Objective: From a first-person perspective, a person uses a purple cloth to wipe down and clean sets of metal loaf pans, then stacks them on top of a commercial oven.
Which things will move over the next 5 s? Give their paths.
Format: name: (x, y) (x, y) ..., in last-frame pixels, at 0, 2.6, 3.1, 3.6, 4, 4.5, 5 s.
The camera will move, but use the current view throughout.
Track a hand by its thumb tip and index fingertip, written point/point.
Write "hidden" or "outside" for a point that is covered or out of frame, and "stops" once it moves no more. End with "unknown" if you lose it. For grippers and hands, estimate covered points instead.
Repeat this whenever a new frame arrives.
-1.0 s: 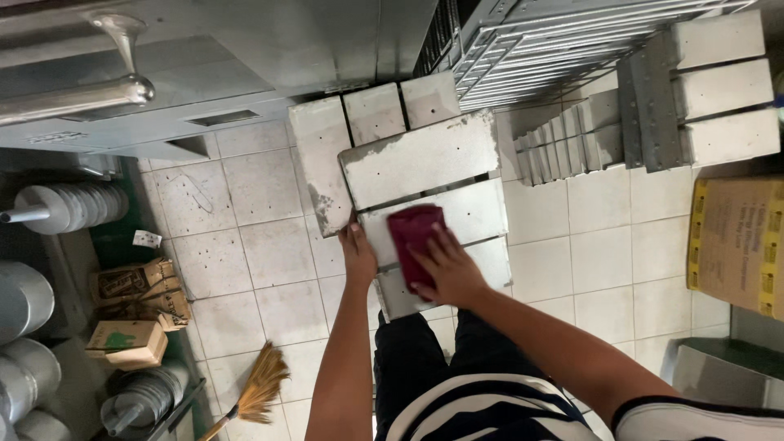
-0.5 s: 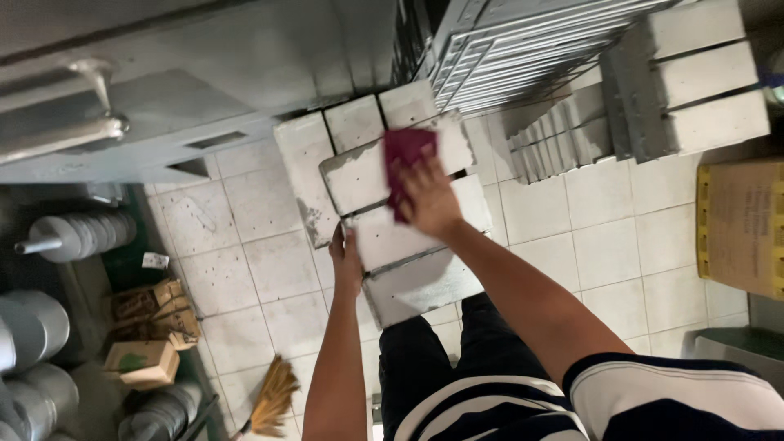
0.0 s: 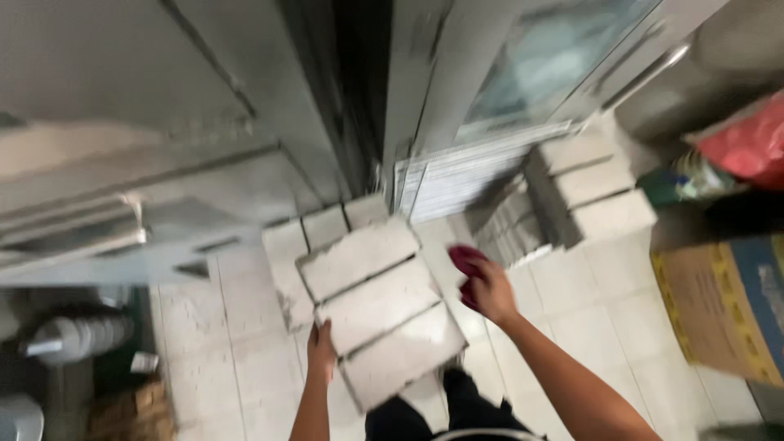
purple cloth: (469, 272) hidden outside outside hidden hidden hidden

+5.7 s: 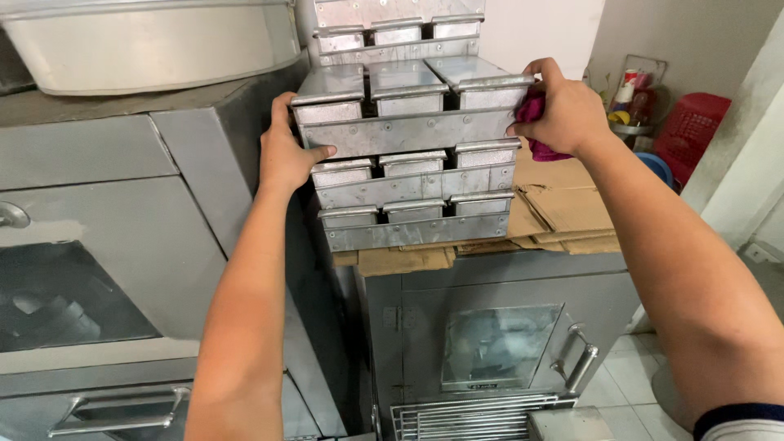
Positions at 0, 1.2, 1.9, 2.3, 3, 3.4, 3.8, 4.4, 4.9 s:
purple cloth: (539, 125) (588, 257) (516, 440) outside outside outside outside outside outside
left hand: (332, 158)/(300, 106) (363, 363)/(361, 333) outside outside outside outside outside outside outside
right hand: (512, 140)/(533, 85) (586, 258)/(605, 244) outside outside outside outside outside outside outside

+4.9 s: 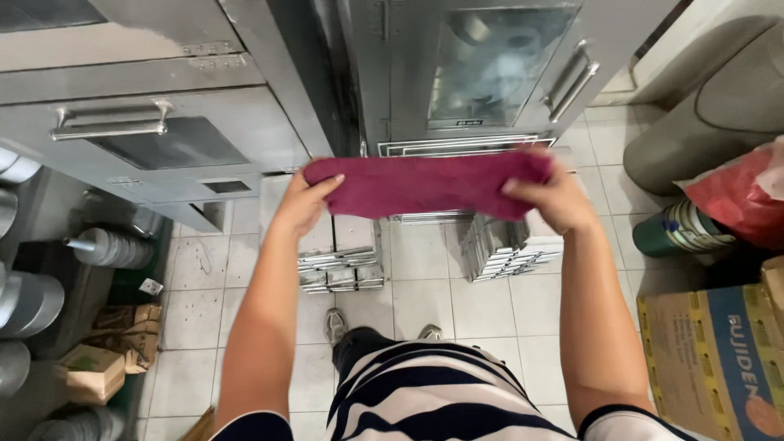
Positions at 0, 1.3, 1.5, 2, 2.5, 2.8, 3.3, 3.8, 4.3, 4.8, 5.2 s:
purple cloth: (424, 185) (301, 213) (294, 213) (276, 171) (298, 199) (312, 177) (277, 184) (280, 154) (278, 171) (302, 160) (290, 157)
left hand: (350, 186)/(343, 171) (250, 204)/(253, 200) (261, 210)/(265, 201) (284, 207)/(284, 177) (289, 195)/(303, 177) (286, 181)/(291, 170) (287, 170)/(286, 152) (272, 125)/(273, 124) (250, 130)/(233, 119) (250, 189)/(253, 148) (231, 158)/(236, 151)
right hand: (508, 194)/(516, 158) (369, 210)/(391, 193) (342, 215)/(369, 197) (288, 192)/(300, 164) (319, 202)/(305, 174) (343, 177)/(340, 172) (308, 178)/(303, 159) (285, 212)/(288, 194) (306, 172)/(293, 156) (326, 152)/(320, 142) (356, 151)/(351, 138)

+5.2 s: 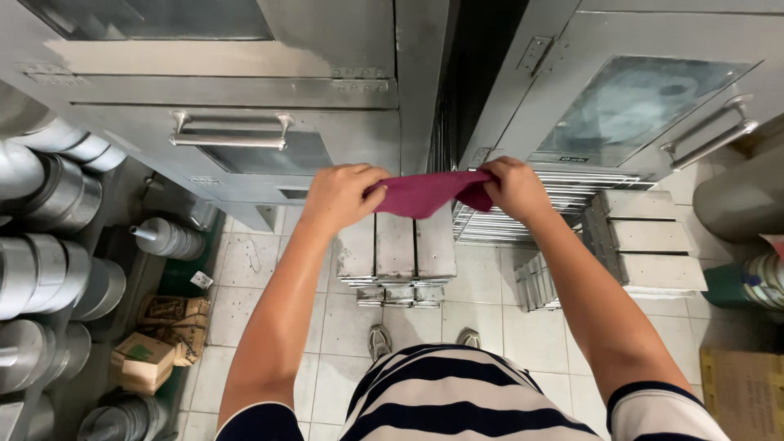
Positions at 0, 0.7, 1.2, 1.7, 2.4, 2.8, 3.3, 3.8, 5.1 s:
purple cloth: (429, 194) (426, 176) (438, 218) (440, 196) (433, 181) (435, 183) (429, 194) (403, 214) (404, 237)
left hand: (383, 194)/(389, 187) (324, 160)/(326, 165) (424, 199)/(418, 197) (435, 211)/(435, 191) (387, 177)/(397, 166) (393, 167)/(404, 157) (393, 180)/(399, 171) (372, 255)/(380, 242) (359, 273)/(344, 281)
right hand: (487, 189)/(482, 175) (539, 161)/(539, 160) (451, 210)/(457, 207) (451, 206)/(438, 202) (480, 193)/(482, 183) (492, 172)/(490, 164) (477, 190)/(477, 171) (442, 262)/(438, 248) (396, 263)/(399, 243)

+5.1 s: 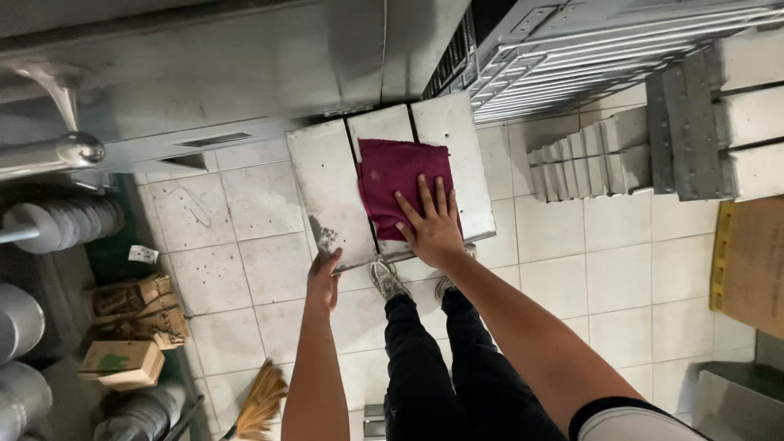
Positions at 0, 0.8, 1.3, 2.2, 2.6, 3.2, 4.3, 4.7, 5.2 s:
purple cloth: (402, 186) (467, 167) (486, 176) (469, 201) (448, 197) (409, 216) (478, 104) (464, 87) (527, 147)
metal three-loaf pan set: (390, 181) (388, 177) (395, 184) (428, 196) (460, 221) (455, 210) (403, 185) (401, 178) (417, 193)
left hand: (346, 251)/(326, 252) (328, 251)/(320, 265) (339, 272)/(334, 286) (434, 312)/(388, 298) (438, 330)/(413, 295) (372, 306)/(363, 245) (353, 278)/(316, 192) (363, 269)/(331, 181) (329, 274)/(347, 177)
right hand: (398, 229)/(396, 198) (471, 216)/(471, 187) (493, 191)/(495, 181) (483, 236)/(459, 214) (472, 281)/(453, 247) (415, 288)/(408, 261) (474, 161)/(484, 107) (475, 130)/(477, 77) (541, 135)/(516, 148)

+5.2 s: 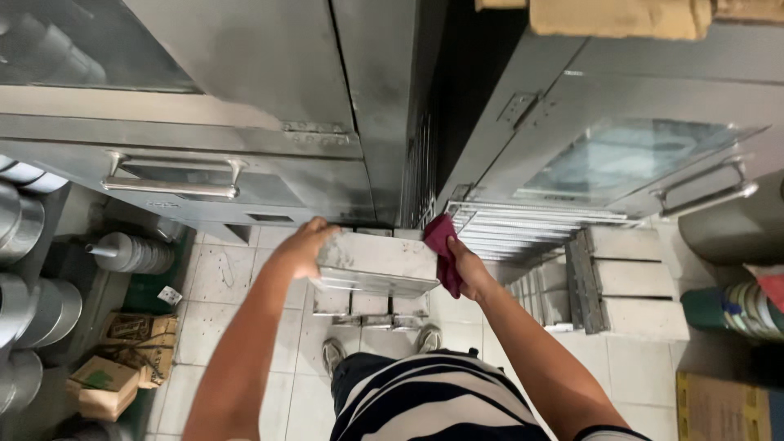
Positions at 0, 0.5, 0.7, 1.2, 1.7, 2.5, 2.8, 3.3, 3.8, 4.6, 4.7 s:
purple cloth: (443, 251) (415, 298) (409, 316) (409, 334) (384, 285) (363, 260) (332, 264) (355, 247) (372, 272) (361, 246) (343, 237)
metal three-loaf pan set: (377, 263) (358, 270) (359, 279) (371, 282) (356, 273) (328, 286) (316, 290) (310, 291) (317, 285) stops
left hand: (312, 288)/(339, 240) (302, 234)/(347, 221) (315, 232)/(358, 227) (345, 255)/(375, 216) (371, 298)/(338, 264) (321, 311)/(298, 279) (308, 316)/(286, 284) (294, 323)/(274, 289) (292, 322)/(273, 289) (304, 323)/(275, 287) (311, 328)/(278, 288)
right hand: (449, 245)/(439, 252) (418, 286)/(408, 290) (415, 303)/(407, 302) (414, 320)/(409, 317) (378, 290)/(380, 287) (350, 262)/(358, 258) (334, 289)/(332, 272) (342, 254)/(354, 254) (363, 269)/(372, 269) (355, 246)/(352, 246) (343, 238)/(333, 237)

